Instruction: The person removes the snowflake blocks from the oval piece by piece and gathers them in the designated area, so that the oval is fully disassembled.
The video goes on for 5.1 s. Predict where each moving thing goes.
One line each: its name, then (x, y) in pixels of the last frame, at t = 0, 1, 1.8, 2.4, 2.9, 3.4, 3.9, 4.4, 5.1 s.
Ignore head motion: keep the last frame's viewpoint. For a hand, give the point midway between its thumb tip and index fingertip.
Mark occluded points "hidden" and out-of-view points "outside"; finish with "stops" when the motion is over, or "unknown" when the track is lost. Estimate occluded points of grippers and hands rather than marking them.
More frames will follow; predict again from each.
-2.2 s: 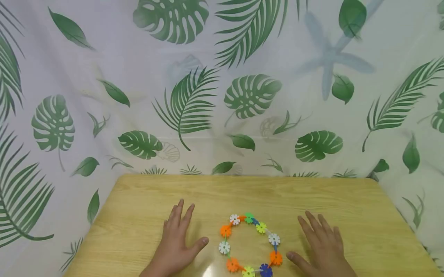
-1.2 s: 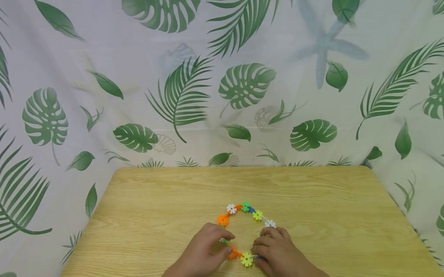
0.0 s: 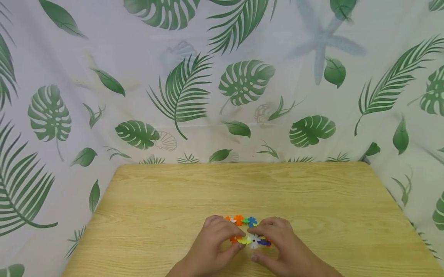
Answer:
white snowflake block: (254, 241) (264, 236) (263, 240) (262, 242) (259, 244) (256, 245) (253, 244) stops
dark blue snowflake block: (264, 242) (272, 236) (271, 241) (270, 243) (268, 247) (266, 248) (264, 249) (260, 247) (259, 249)
orange snowflake block: hidden (278, 240) (278, 246) (276, 248) (274, 251) (272, 253) (271, 246) (267, 246) (268, 248)
left hand: (250, 232) (242, 229) (251, 256) (251, 255) (252, 238) stops
right hand: (253, 234) (262, 231) (262, 233) (261, 234) (259, 237) (257, 238) (259, 235) (260, 238) (260, 240)

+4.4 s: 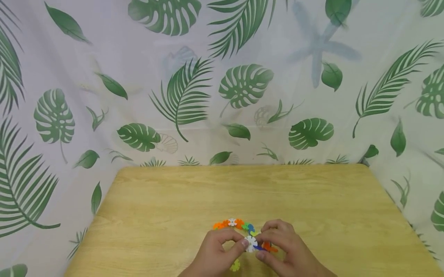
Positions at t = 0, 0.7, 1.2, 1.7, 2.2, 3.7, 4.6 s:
multicolored snowflake block ring: (240, 237) (241, 237) (242, 235) (249, 232) (250, 233) stops
white snowflake block: (250, 244) (251, 246) (250, 246) (228, 229) (211, 220) (160, 205) (156, 208)
dark blue snowflake block: (259, 248) (258, 249) (258, 249) (267, 242) (268, 244) stops
orange snowflake block: (267, 246) (267, 249) (267, 249) (276, 242) (277, 244) stops
left hand: (253, 235) (252, 237) (252, 238) (233, 222) (217, 210) (168, 197) (164, 199)
right hand: (260, 238) (260, 240) (260, 241) (268, 234) stops

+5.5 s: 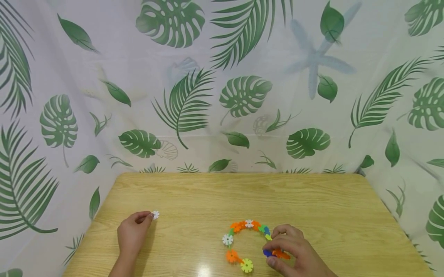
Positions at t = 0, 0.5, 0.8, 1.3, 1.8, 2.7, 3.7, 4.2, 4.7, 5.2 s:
dark blue snowflake block: (268, 252) (268, 252) (267, 252) (265, 250) (262, 250) (256, 252) (254, 255) (254, 254) stops
orange snowflake block: (277, 253) (278, 251) (277, 250) (275, 250) (272, 250) (266, 253) (262, 255) (260, 255) (259, 257) (259, 259)
left hand: (164, 208) (177, 206) (184, 207) (198, 212) (213, 219) (243, 235) (255, 245) (254, 244) stops
right hand: (268, 244) (268, 242) (270, 242) (267, 241) (265, 240) (258, 244) (255, 245) (257, 245) (256, 247) (255, 249)

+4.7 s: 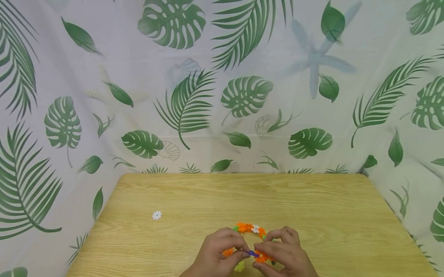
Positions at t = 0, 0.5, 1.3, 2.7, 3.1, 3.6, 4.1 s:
dark blue snowflake block: (253, 254) (252, 255) (228, 239) (207, 224) (197, 219) (187, 214) (180, 211)
orange snowflake block: (261, 256) (260, 259) (273, 253) stops
left hand: (254, 244) (253, 244) (233, 233) (211, 217) (202, 213) (192, 209) (186, 206)
right hand: (258, 247) (257, 248) (268, 245) stops

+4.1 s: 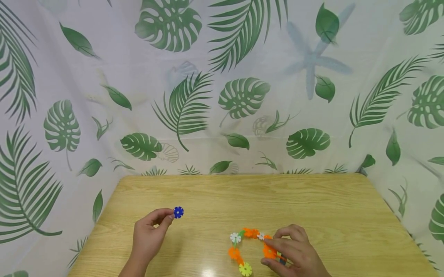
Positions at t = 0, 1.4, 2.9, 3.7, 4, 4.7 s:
dark blue snowflake block: (178, 212) (152, 213) (146, 216) stops
left hand: (185, 207) (161, 207) (155, 211) (168, 210) (183, 211) (219, 222)

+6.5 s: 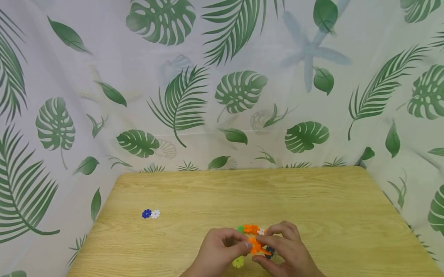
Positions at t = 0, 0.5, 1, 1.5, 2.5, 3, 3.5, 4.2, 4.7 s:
multicolored snowflake block ring: (250, 242) (250, 241) (249, 240) (259, 236) stops
orange snowflake block: (255, 246) (253, 246) (253, 247) (231, 235) (188, 220) (179, 217) (172, 217) (165, 212) (163, 212)
left hand: (255, 235) (254, 235) (253, 236) (235, 226) (196, 212) (187, 211) (180, 211) (177, 210) (173, 211)
right hand: (258, 241) (262, 238) (262, 242) (272, 237) stops

